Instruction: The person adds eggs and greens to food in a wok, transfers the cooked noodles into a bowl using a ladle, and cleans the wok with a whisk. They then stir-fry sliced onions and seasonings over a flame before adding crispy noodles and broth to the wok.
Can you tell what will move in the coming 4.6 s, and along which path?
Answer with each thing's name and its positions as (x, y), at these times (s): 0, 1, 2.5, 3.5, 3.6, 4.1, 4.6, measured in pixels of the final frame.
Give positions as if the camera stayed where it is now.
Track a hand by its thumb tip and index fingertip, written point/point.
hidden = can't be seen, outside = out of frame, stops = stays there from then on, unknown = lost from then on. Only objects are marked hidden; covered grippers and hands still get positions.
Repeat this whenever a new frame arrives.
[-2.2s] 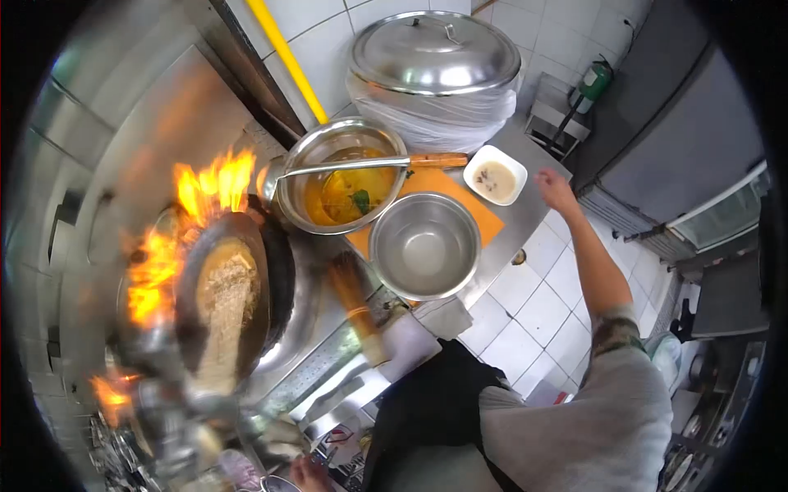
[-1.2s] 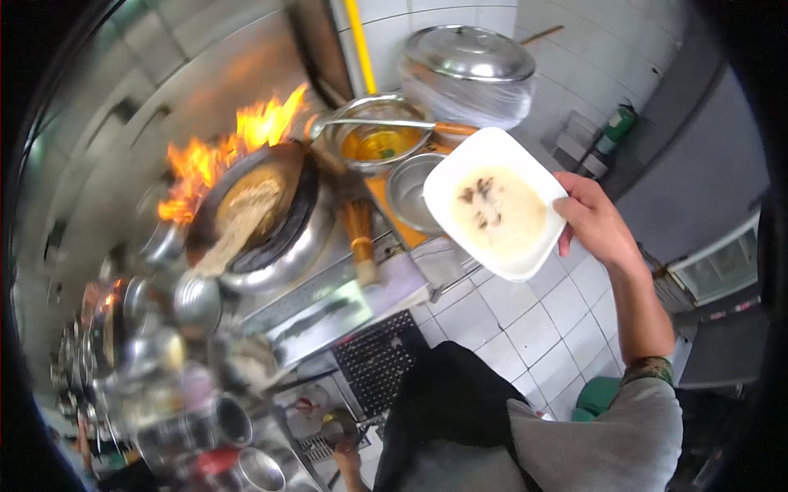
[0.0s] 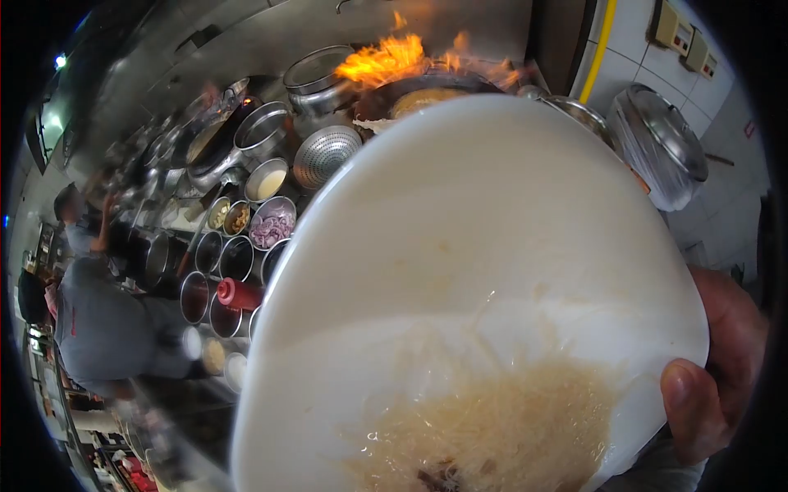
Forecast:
white square bowl: (474, 344) (543, 389) (644, 250) (645, 239) stops
long metal ladle with wooden handle: (586, 135) (586, 135) (586, 135) (586, 135) (586, 135) (575, 127) (561, 103)
crispy noodle sheet: (417, 123) (417, 123) (417, 123) (417, 123) (417, 123) (416, 131) (435, 126)
left hand: (376, 425)/(377, 426) (389, 429)/(391, 430) (436, 441)/(434, 439) (390, 359)/(387, 357) (385, 322)/(378, 317) (369, 128)/(373, 111) (393, 109)/(398, 101)
right hand: (683, 383)/(650, 266) (594, 373)/(574, 359) (657, 268)/(653, 264) (572, 330)/(562, 327) (591, 308)/(582, 305) (619, 161)/(616, 147) (591, 144)/(590, 130)

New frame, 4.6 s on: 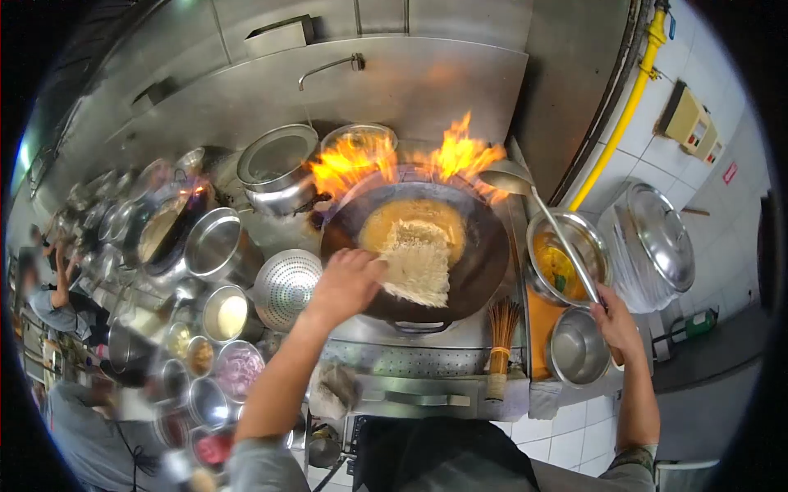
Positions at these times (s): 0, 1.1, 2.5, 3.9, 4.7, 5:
long metal ladle with wooden handle: (563, 242) (491, 271) (471, 260) (485, 259) (480, 267) (482, 244)
crispy noodle sheet: (415, 262) (416, 269) (409, 262) (416, 255) (413, 253) (408, 246)
left hand: (373, 282)/(379, 271) (385, 275)/(386, 277) (379, 271)/(378, 272) (386, 255)/(384, 256) (396, 300)/(396, 279) (440, 342)/(435, 324)
right hand: (592, 307)/(593, 286) (536, 321)/(526, 291) (522, 304)/(510, 276) (531, 300)/(521, 273) (540, 319)/(527, 292) (530, 285)/(518, 260)

